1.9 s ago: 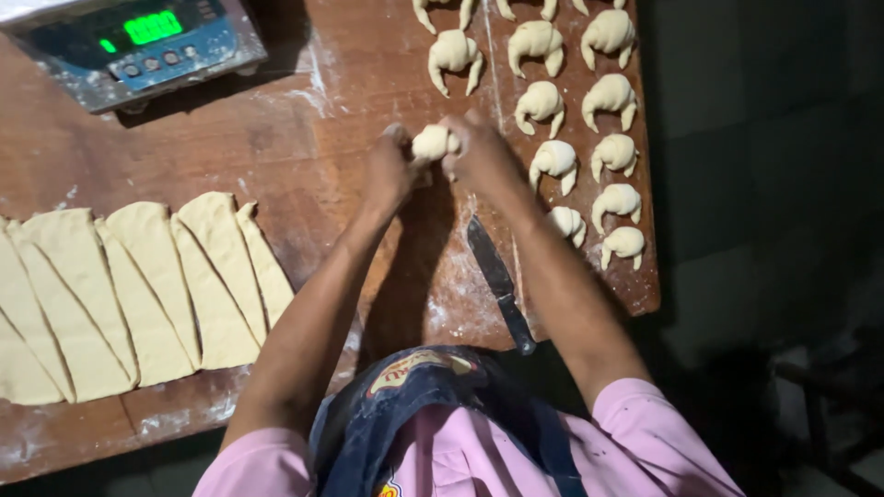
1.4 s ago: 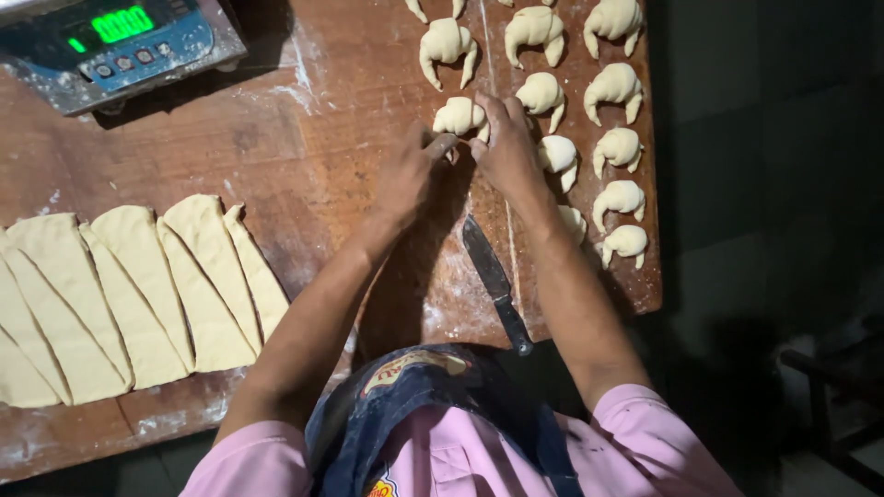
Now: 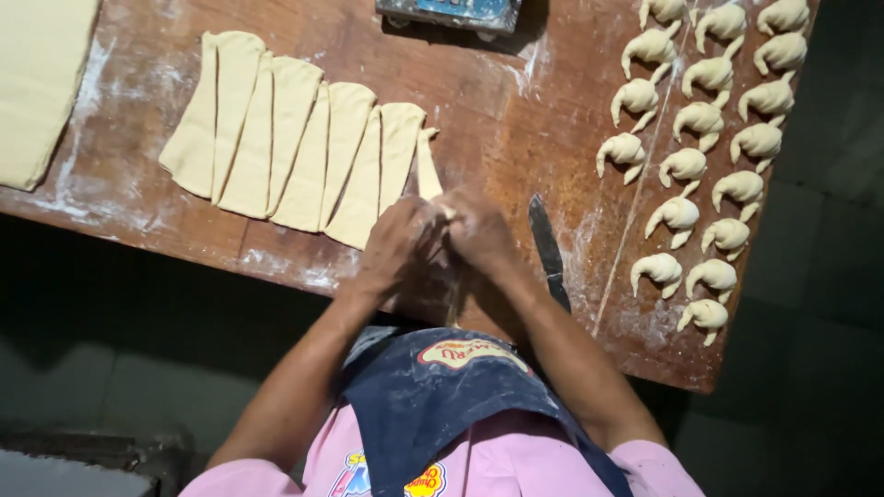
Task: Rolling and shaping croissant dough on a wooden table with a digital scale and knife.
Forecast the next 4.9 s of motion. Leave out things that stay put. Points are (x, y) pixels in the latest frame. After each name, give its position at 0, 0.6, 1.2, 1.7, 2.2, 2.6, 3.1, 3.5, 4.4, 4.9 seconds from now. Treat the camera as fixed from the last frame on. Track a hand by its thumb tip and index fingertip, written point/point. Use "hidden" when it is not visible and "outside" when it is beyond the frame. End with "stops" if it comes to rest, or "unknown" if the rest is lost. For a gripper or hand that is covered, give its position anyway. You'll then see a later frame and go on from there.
black-handled knife: (550, 255) (550, 255) (550, 255) (550, 255) (587, 301) (546, 221) (317, 8) outside outside outside
narrow croissant dough piece: (430, 177) (449, 179) outside outside stops
small dough offcut: hidden hidden hidden hidden hidden hidden hidden (286, 1) outside hidden
left hand: (437, 234)/(437, 213) (473, 176)/(480, 191) outside outside outside outside (274, 7)/(272, 6) outside outside outside
right hand: (457, 218)/(439, 199) (477, 208)/(474, 182) (594, 14)/(579, 20) (602, 142)/(604, 137) (584, 341)/(602, 326) (548, 267)/(554, 261) (346, 50)/(358, 48) (344, 37)/outside outside outside

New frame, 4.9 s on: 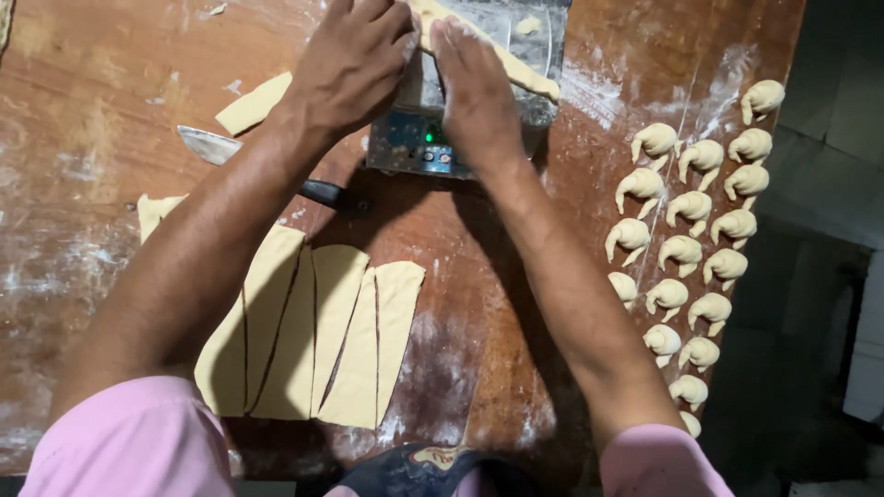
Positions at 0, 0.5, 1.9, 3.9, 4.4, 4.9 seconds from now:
black-handled knife: (301, 185) (301, 185) (256, 155) (272, 148) (364, 271) (513, 402)
narrow croissant dough piece: (483, 48) (483, 48) (483, 48) hidden hidden (538, 177)
left hand: (403, 53)/(405, 33) (278, 0)/(258, 15) (242, 141)/(231, 129) unknown
right hand: (474, 68)/(443, 23) (439, 190)/(420, 169) (299, 174)/(298, 139) (290, 177)/(287, 155) (376, 313)/(376, 284) (482, 416)/(481, 399)

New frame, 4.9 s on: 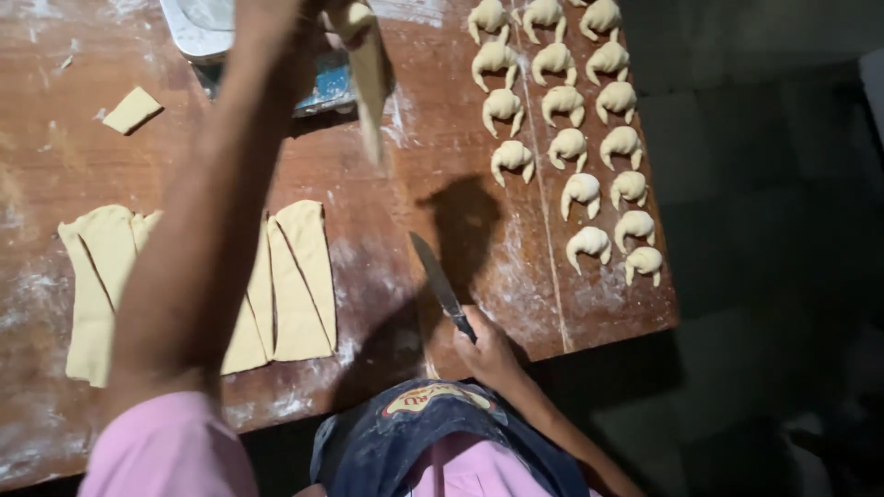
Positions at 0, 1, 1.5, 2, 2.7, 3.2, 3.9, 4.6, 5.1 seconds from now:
black-handled knife: (446, 294) (463, 307) (479, 327) (510, 320) stops
narrow croissant dough piece: (367, 76) (420, 199) (420, 205) (422, 209) (418, 208) (419, 208) (416, 204) (421, 253) (421, 239)
left hand: outside (430, 266)/(427, 244) (430, 269)/(424, 263) (424, 275)/(412, 245) (412, 262)/(407, 252) (408, 251)/(405, 241) (411, 269)/(417, 234) (424, 309)/(410, 272) (442, 292)/(399, 239)
right hand: (460, 330)/(455, 315) (467, 325)/(472, 305) (487, 343)/(494, 332) (465, 292)/(468, 256) (451, 251)/(447, 242) (448, 237)/(450, 228) (454, 247)/(443, 219) (439, 304)/(438, 268) (420, 285)/(444, 230)

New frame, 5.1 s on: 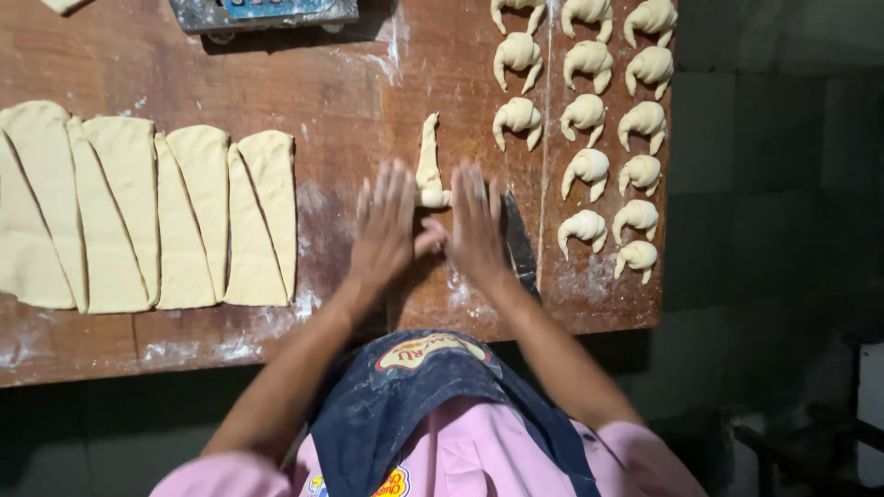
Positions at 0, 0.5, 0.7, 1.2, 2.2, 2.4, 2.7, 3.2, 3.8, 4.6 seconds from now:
narrow croissant dough piece: (431, 182) (432, 170) (434, 164) (431, 180) (431, 199) (426, 189) (426, 171) (425, 164) (427, 156) (537, 162)
left hand: (445, 240)/(408, 178) (445, 214)/(406, 152) (445, 222)/(415, 162) (406, 194)/(412, 179) (444, 243)/(402, 183) (442, 247)/(402, 189) (442, 207)/(395, 145) (425, 191)/(395, 137) (414, 170)/(409, 160) (506, 187)/(507, 177)
right hand: (423, 231)/(456, 175) (425, 205)/(462, 154) (424, 207)/(458, 159) (452, 197)/(451, 179) (421, 235)/(462, 177) (417, 235)/(453, 181) (413, 200)/(455, 144) (429, 186)/(456, 137) (438, 171)/(432, 133) (538, 187)/(553, 154)

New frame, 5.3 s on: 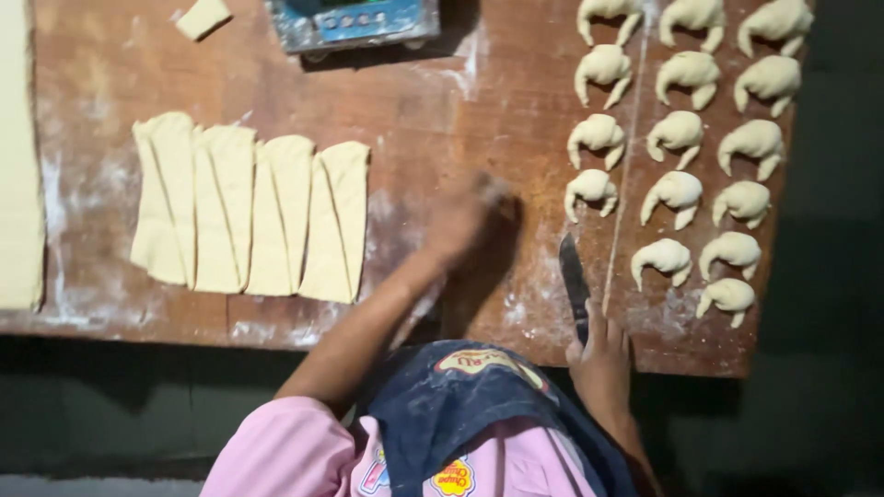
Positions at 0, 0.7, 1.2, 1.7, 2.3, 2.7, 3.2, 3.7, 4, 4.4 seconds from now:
black-handled knife: (576, 293) (512, 280) (519, 243) (514, 237) (435, 178) (292, 97) (255, 55) (261, 63) stops
triangular dough piece: (348, 193) (378, 192) outside outside outside stops
small dough scrap strip: (203, 17) (203, 17) (203, 17) (203, 17) (258, 23) (259, 54) (264, 36) stops
small dough offcut: hidden hidden hidden hidden hidden hidden (259, 80) outside outside hidden
left hand: (491, 194)/(486, 190) (378, 147)/(373, 141) outside outside (251, 38)/(245, 35) (272, 75)/(247, 50) (262, 90)/(246, 77) outside outside outside
right hand: (575, 342)/(592, 298) (535, 304)/(534, 285) (517, 262)/(516, 245) (517, 266)/(516, 258) (467, 223)/(472, 204) (340, 132)/(341, 114) (300, 99)/(299, 74) outside outside outside

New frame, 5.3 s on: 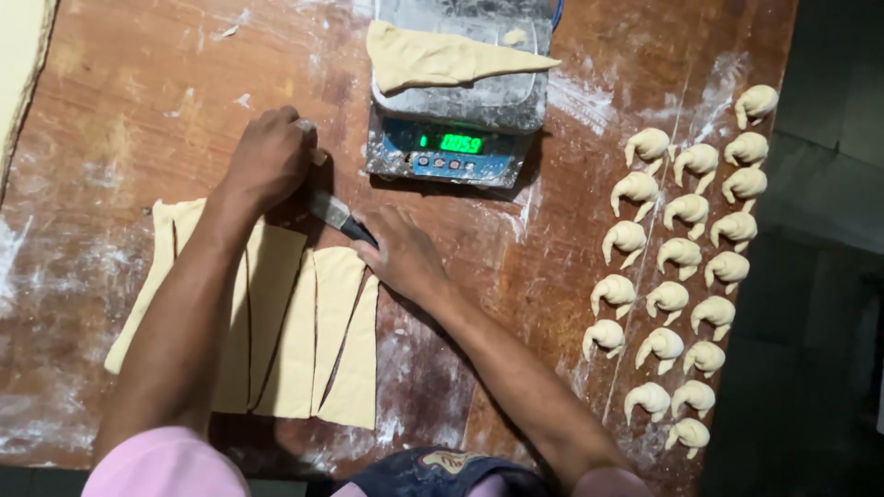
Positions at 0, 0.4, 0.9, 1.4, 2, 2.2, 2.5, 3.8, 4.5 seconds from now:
black-handled knife: (338, 217) (348, 214) (348, 214) (348, 214) (336, 213) (342, 219) (430, 322) (511, 403) (500, 395)
triangular dough piece: (445, 59) (445, 59) (445, 59) (445, 59) (450, 54) (451, 56) (467, 61) (507, 302) (518, 313)
left hand: (315, 152)/(309, 148) (457, 124)/(449, 111) (462, 93)/(452, 86) (432, 76)/(457, 43) (398, 52)/(375, 14) (395, 63)/(366, 25) (426, 61)/(429, 32) (483, 357)/(484, 339) (499, 371)/(495, 360)
right hand: (356, 247)/(357, 213) (472, 136)/(470, 118) (515, 75)/(503, 48) (513, 93)/(492, 54) (369, 249)/(354, 216) (378, 255)/(367, 226) (454, 371)/(454, 331) (503, 440)/(508, 424) (490, 448)/(498, 435)

